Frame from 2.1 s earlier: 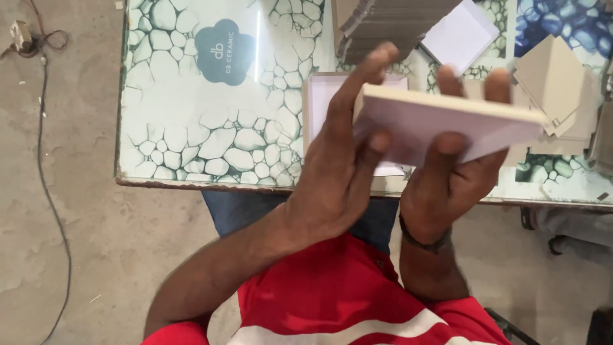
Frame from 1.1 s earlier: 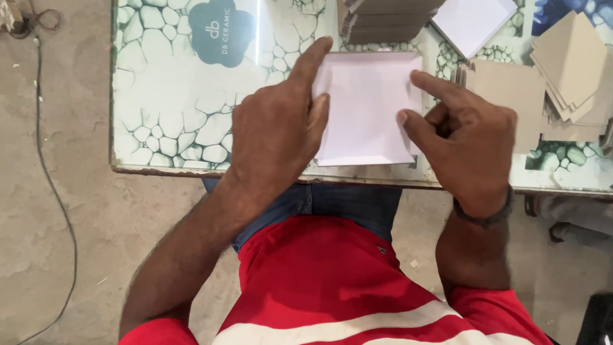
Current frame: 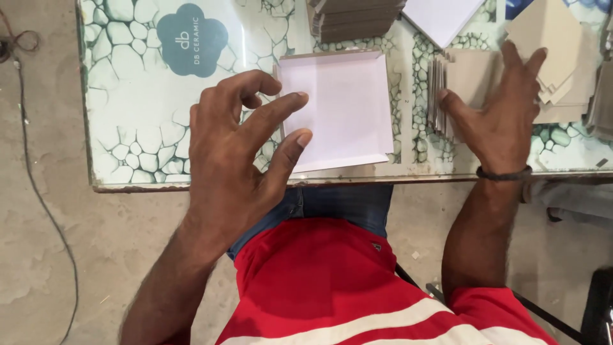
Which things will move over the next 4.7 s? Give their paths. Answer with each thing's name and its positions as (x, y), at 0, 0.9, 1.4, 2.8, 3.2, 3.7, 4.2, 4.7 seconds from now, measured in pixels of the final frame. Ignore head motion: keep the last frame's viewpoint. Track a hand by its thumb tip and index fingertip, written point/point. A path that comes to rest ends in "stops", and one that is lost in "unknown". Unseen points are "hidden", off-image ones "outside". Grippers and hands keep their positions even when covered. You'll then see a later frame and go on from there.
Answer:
white and brown cardboard box blank: (479, 88) (381, 120) (380, 105) (342, 115) stops
white and brown cardboard box blank: hidden hidden hidden (481, 95) (481, 95) (478, 91) (545, 88) (372, 150)
left hand: (310, 137)/(302, 100) (287, 141)/(316, 52) (295, 118)/(322, 71) (300, 101)/(263, 25) (336, 144)/(319, 98) (322, 141)/(304, 97) (332, 143)/(321, 101) (335, 140)/(320, 77)
right hand: (438, 99)/(514, 44) (501, 133)/(460, 45) (451, 120)/(480, 81) (390, 105)/(414, 59) (366, 136)/(372, 119) (434, 95)/(502, 55) (485, 103)/(542, 41) (410, 146)/(468, 83)

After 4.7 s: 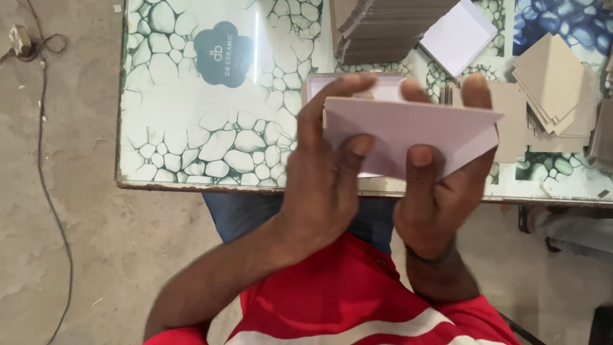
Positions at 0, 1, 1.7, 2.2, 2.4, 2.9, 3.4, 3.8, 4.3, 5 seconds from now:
white and brown cardboard box blank: (407, 134) (404, 154) (406, 126) (359, 126) (358, 126) (356, 114) stops
white and brown cardboard box blank: hidden hidden hidden (489, 109) (489, 109) (489, 109) (531, 105) (473, 207) (430, 145) (408, 182)
left hand: (362, 137)/(347, 87) (365, 156)/(377, 133) (360, 125)/(350, 58) (322, 117)/(308, 57) (326, 120)/(314, 73) (339, 128)/(329, 101) (326, 134)/(324, 118) (412, 186)/(395, 114) (334, 155)/(359, 41) (371, 201)/(404, 134)
right hand: (424, 151)/(475, 99) (447, 146)/(449, 94) (441, 130)/(477, 71) (395, 113)/(412, 73) (390, 116)/(402, 89) (463, 104)/(521, 71) (490, 101)/(570, 60) (537, 198)/(506, 123) (467, 175)/(504, 109) (469, 156)/(482, 133)

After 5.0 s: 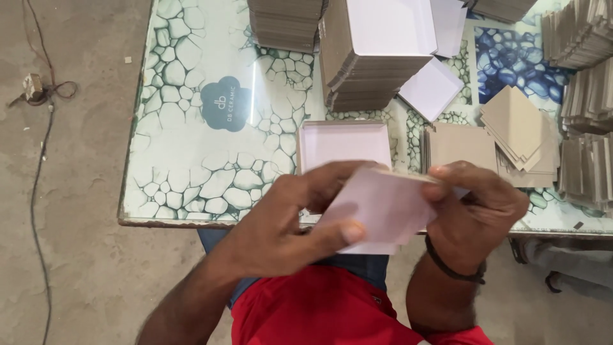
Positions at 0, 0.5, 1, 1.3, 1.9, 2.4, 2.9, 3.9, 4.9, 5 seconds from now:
white and brown cardboard box blank: (383, 209) (417, 188) (354, 177) (343, 166) (350, 162) (330, 155) stops
white and brown cardboard box blank: (462, 151) (462, 151) (462, 151) (462, 151) (462, 151) (445, 154) (488, 154) (387, 206) (372, 213) (375, 203)
white and brown cardboard box blank: hidden hidden hidden hidden hidden hidden (432, 131) (388, 140) stops
left hand: (354, 225)/(379, 171) (357, 185)/(359, 141) (321, 169)/(304, 117) (310, 150)/(300, 106) (333, 167)/(327, 142) (314, 172)/(311, 156) (340, 189)/(338, 159) (347, 205)/(342, 166) (352, 222)/(364, 209) (342, 208)/(361, 192)
right hand: (436, 189)/(445, 170) (487, 206)/(451, 137) (390, 154)/(412, 123) (372, 145)/(381, 116) (376, 167)/(383, 155) (410, 157)/(460, 124) (490, 185)/(519, 111) (400, 217)/(407, 170) (430, 202)/(448, 157) (440, 208)/(438, 161)

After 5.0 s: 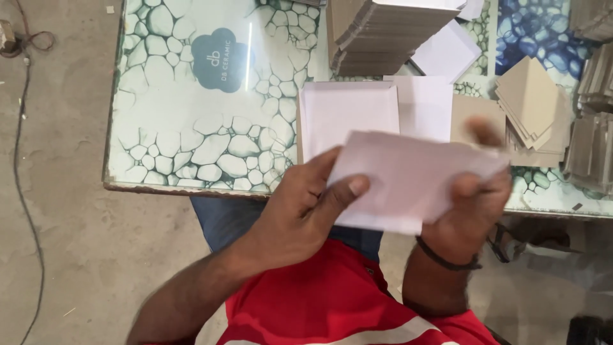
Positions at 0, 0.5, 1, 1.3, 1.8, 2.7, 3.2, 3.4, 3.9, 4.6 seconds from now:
white and brown cardboard box blank: (407, 182) (439, 169) (367, 121) (352, 115) (352, 115) (352, 115) (352, 115) (352, 115) (352, 115) hidden
white and brown cardboard box blank: (421, 108) (421, 108) (421, 108) (421, 108) (442, 105) (405, 164) (381, 183) (396, 175) (432, 172) (374, 116)
left hand: (360, 183)/(380, 164) (366, 185)/(387, 153) (315, 108)/(303, 44) (312, 119)/(296, 73) (322, 133)/(314, 98) (361, 183)/(380, 155) (345, 190)/(356, 152) (366, 189)/(376, 176) (364, 199)/(383, 139) (329, 103)/(316, 37)
right hand: (469, 186)/(468, 130) (460, 178)/(476, 139) (406, 110)/(417, 81) (458, 96)/(477, 70) (451, 99)/(474, 61) (474, 188)/(455, 166) (458, 178)/(467, 152) (459, 183)/(473, 127) (470, 195)/(499, 137) (416, 113)/(430, 84)

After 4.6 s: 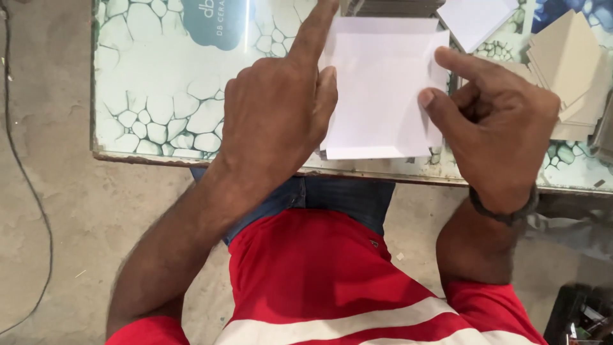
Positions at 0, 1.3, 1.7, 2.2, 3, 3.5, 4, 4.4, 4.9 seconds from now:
white and brown cardboard box blank: (381, 88) (368, 90) (368, 90) (368, 90) (368, 90) (368, 90) (368, 90) hidden hidden
white and brown cardboard box blank: (485, 91) (485, 91) (502, 93) (415, 101) (430, 123) (428, 123) (478, 89) (413, 86) (378, 98)
left hand: (330, 74)/outside (354, 124)/(350, 62) (337, 124)/(336, 70) (366, 100)/(375, 59) (361, 139)/(370, 109) (369, 128)/(375, 82) (356, 100)/(368, 75) (340, 75)/outside (318, 80)/(300, 3)
right hand: (429, 87)/(448, 51) (468, 97)/(540, 50) (461, 102)/(544, 49) (490, 112)/(533, 49) (452, 153)/(484, 84) (446, 151)/(471, 108) (456, 122)/(553, 112) (442, 85)/(461, 40) (408, 88)/(430, 40)

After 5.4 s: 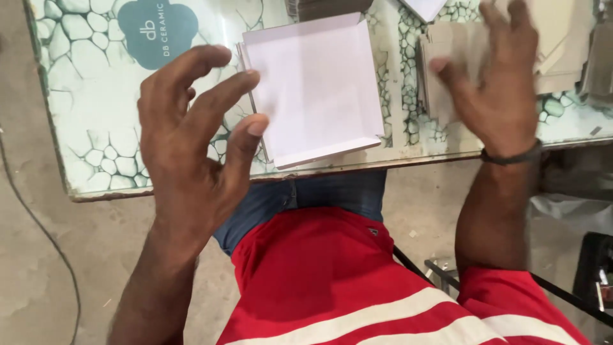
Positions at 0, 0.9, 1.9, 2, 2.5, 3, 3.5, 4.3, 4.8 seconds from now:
white and brown cardboard box blank: (465, 69) (494, 78) (341, 82) (365, 80) (370, 92) (389, 88) (315, 84) (307, 86) (307, 86)
left hand: (271, 119)/(255, 80) (355, 129)/(286, 24) (249, 110)/(273, 68) (227, 118)/(270, 59) (248, 163)/(245, 14) (278, 131)/(305, 88) (273, 95)/(224, 19) (249, 109)/(229, 69) (246, 114)/(234, 80)
right hand: (438, 70)/(488, 11) (500, 87)/(502, 6) (413, 95)/(434, 39) (420, 95)/(443, 49) (417, 106)/(472, 26) (420, 94)/(449, 47) (360, 78)/(378, 18) (447, 46)/(487, 11) (414, 79)/(484, 21)

